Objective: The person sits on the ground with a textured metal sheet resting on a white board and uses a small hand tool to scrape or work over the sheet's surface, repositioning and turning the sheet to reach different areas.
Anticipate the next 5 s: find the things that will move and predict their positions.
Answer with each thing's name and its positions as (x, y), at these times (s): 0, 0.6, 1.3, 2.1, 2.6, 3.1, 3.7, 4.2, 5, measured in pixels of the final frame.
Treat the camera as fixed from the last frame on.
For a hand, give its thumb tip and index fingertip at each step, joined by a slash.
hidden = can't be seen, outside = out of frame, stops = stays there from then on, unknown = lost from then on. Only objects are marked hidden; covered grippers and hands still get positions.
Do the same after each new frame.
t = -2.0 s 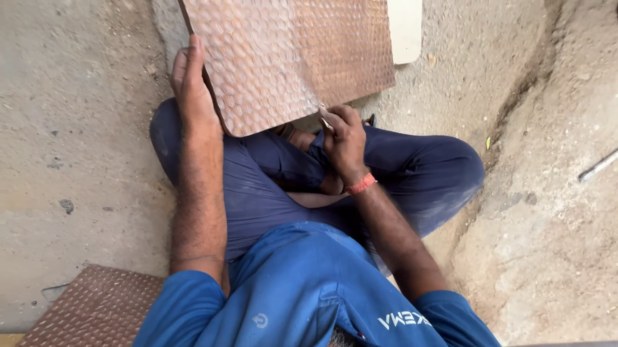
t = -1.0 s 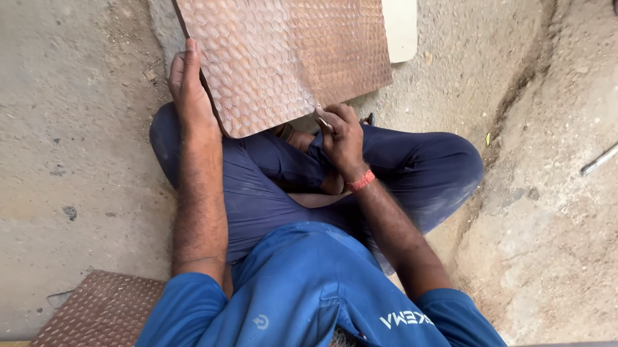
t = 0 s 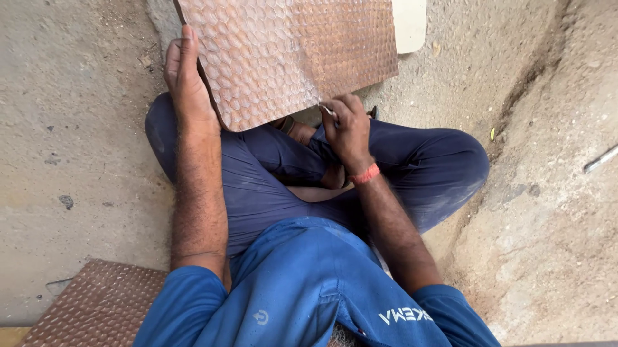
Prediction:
brown textured sheet: (286, 37) (286, 41) (298, 31) (272, 27) (284, 26) (284, 29) (291, 26) (310, 28) (299, 25)
small folded sandpaper piece: (327, 110) (331, 105) (339, 112) (330, 99) (336, 95) (334, 91) (338, 97) stops
left hand: (183, 34)/(198, 53) (183, 37)/(197, 57) (218, 46)/(225, 33) (192, 45)/(200, 32) (180, 23)/(199, 39) (184, 28)/(202, 43) (208, 33)/(215, 21) (225, 26)/(232, 10) (210, 25)/(216, 10)
right hand: (324, 107)/(325, 100) (323, 105)/(326, 101) (339, 118)/(341, 110) (330, 116)/(324, 109) (329, 96)/(330, 93) (327, 92)/(333, 92) (337, 105)/(335, 102) (332, 109)/(336, 110) (335, 108)/(341, 109)

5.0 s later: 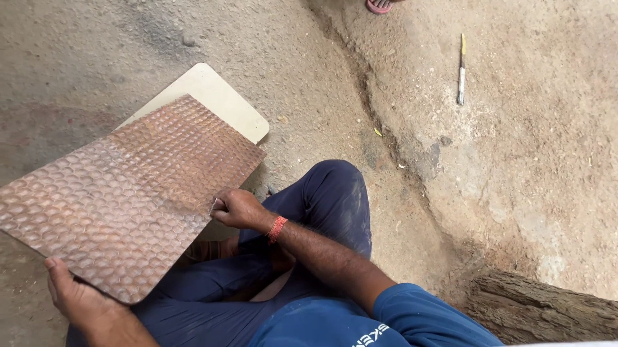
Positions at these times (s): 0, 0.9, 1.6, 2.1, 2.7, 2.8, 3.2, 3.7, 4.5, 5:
brown textured sheet: (135, 193) (123, 223) (146, 211) (146, 211) (151, 194) (152, 195) (151, 196) (142, 197) stops
small folded sandpaper piece: (215, 204) (216, 206) (229, 211) (226, 212) (221, 215) (223, 215) (222, 213) (224, 206) (221, 213) (223, 212)
left hand: (47, 262)/(56, 241) (93, 306)/(76, 308) (241, 165)/(211, 133) (172, 139)/(139, 117) (139, 137)/(112, 154) (138, 137)/(112, 154) (138, 137)/(112, 158) (264, 84)/(245, 35) (217, 154)/(195, 138) (215, 153)/(194, 138)
right hand: (215, 214)/(222, 211) (216, 218)/(219, 215) (231, 221)/(230, 216) (229, 219)/(230, 216) (225, 222)/(226, 217) stops

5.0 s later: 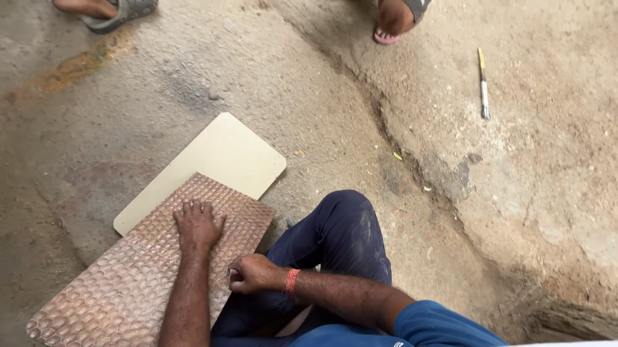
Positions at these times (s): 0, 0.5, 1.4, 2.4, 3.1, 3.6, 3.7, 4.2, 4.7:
left hand: (224, 215)/(206, 202) (225, 208)/(186, 186) (225, 206)/(205, 199) (223, 206)/(206, 205) (224, 208)/(207, 203) (224, 207)/(208, 203) (227, 205)/(212, 202) (305, 162)/(298, 129) (233, 223)/(220, 206)

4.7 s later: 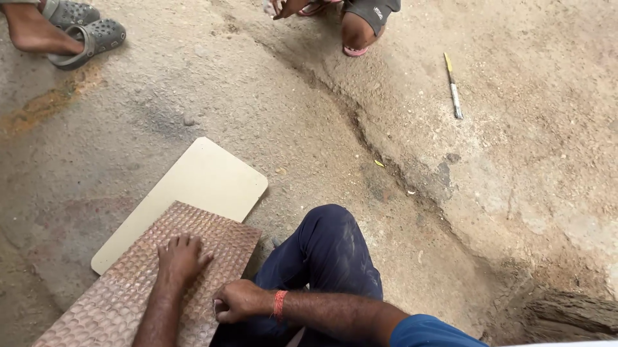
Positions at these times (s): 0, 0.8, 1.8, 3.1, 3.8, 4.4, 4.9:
left hand: (214, 256)/(199, 239) (215, 251)/(200, 236) (218, 263)/(196, 269) (222, 264)/(207, 262) (224, 257)/(207, 249) (229, 250)/(213, 253) (227, 224)/(205, 210)

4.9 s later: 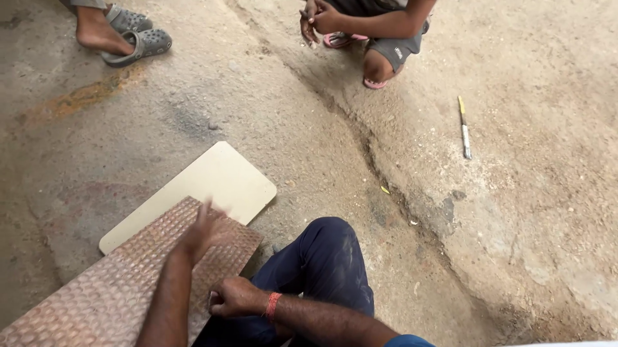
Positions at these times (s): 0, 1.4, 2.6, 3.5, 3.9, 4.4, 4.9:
left hand: (231, 219)/(213, 205) (192, 246)/(175, 224) (213, 251)/(193, 238) (218, 256)/(204, 243) (216, 256)/(200, 243) (217, 258)/(198, 244) (219, 256)/(204, 241)

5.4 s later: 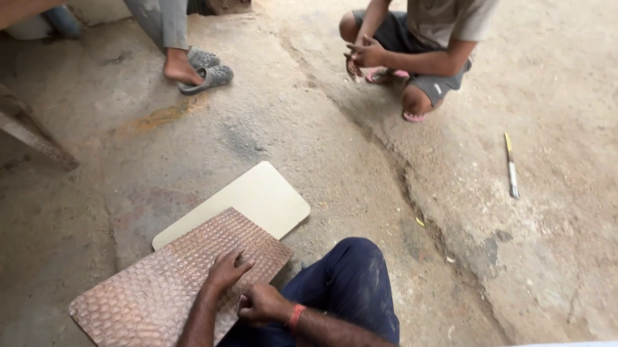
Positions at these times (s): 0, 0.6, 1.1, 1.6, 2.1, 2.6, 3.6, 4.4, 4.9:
left hand: (253, 262)/(240, 247) (248, 264)/(234, 252) (247, 263)/(234, 250) (248, 273)/(236, 259) (250, 264)/(238, 250) (250, 263)/(238, 251) (250, 267)/(238, 255) (251, 267)/(239, 255) (245, 271)/(233, 260)
right hand: (242, 310)/(243, 308) (239, 315)/(242, 313) (239, 316)/(240, 313) (239, 322)/(245, 318) (242, 315)/(247, 312) (242, 314)/(248, 310) (243, 318)/(247, 316) (242, 316)/(249, 314) (237, 323)/(244, 319)

